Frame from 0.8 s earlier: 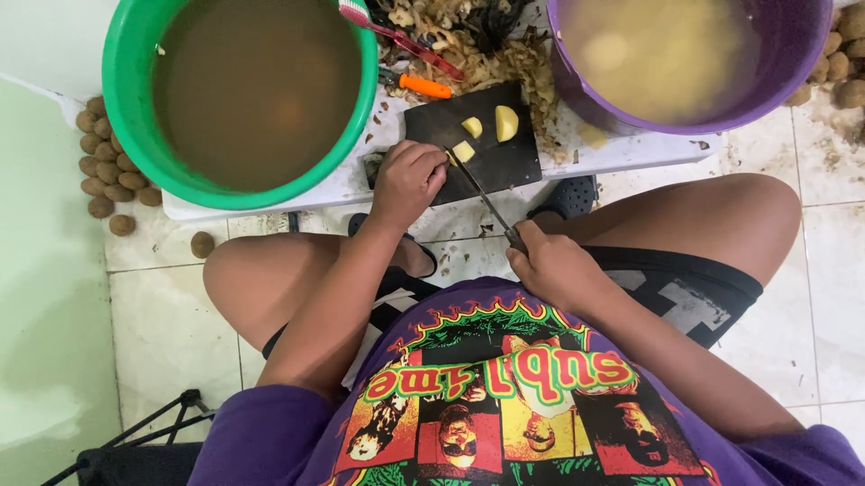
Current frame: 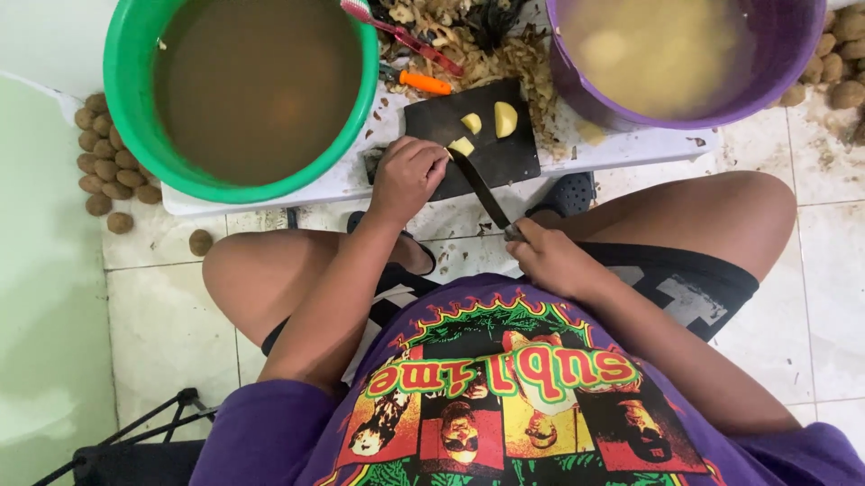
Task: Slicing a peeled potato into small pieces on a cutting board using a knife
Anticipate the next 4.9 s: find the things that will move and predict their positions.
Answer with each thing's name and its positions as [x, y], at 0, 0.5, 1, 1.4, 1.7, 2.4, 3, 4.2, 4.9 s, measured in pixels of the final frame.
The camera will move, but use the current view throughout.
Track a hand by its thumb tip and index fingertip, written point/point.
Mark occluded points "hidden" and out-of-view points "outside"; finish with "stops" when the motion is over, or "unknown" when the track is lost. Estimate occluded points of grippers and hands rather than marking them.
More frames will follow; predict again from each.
kitchen knife: [491, 204] [488, 202] [487, 203] [488, 204] [489, 206] [518, 191] [514, 180] [513, 192] [511, 190]
left hand: [443, 153]/[445, 153] [440, 154]/[444, 152] [439, 154]/[443, 151] [440, 154]/[443, 153] [444, 156]/[444, 155] [447, 152]/[452, 138] [447, 151]/[466, 122] [451, 168]/[457, 159] [458, 167]/[461, 167]
right hand: [514, 244]/[514, 234] [511, 250]/[516, 235] [510, 251]/[515, 236] [509, 252]/[517, 237] [508, 254]/[517, 238] [552, 228]/[541, 225] [546, 211]/[543, 204] [547, 216]/[534, 212] [548, 218]/[533, 213]

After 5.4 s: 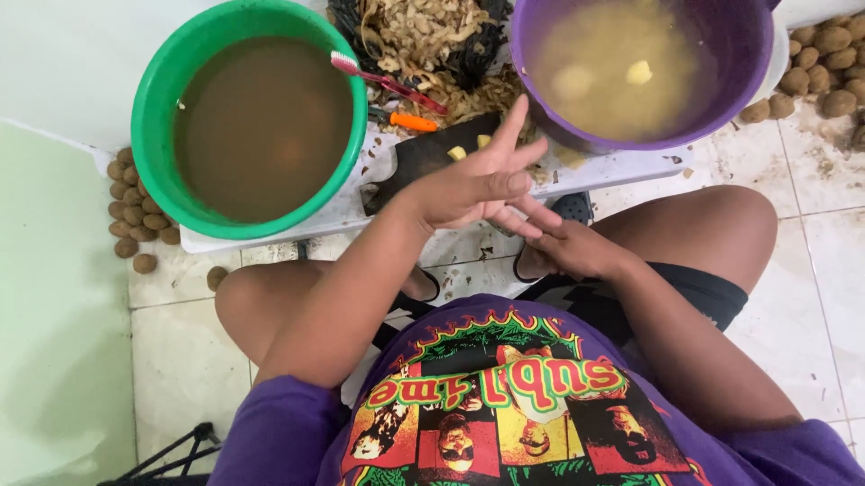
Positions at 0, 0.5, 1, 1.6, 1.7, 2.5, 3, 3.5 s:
kitchen knife: [497, 217] [498, 220] [515, 193] [489, 211] [482, 215] [467, 208] [472, 218] [479, 223]
small peeled potato wedge: [457, 154] [457, 154] [459, 156] [437, 182] [437, 183] [439, 181] stops
left hand: [531, 187]/[530, 101] [464, 178]/[470, 148] [448, 162]/[464, 147] [441, 193]/[436, 174] [434, 192]/[436, 178] [435, 187]/[434, 176] [435, 184]/[434, 179] [432, 188]/[437, 186]
right hand: [536, 235]/[526, 240] [530, 241]/[520, 240] [548, 234]/[537, 230] [516, 255]/[518, 233] [507, 256]/[509, 233] [487, 251]/[492, 227] [493, 263]/[498, 243] [501, 267]/[509, 254]

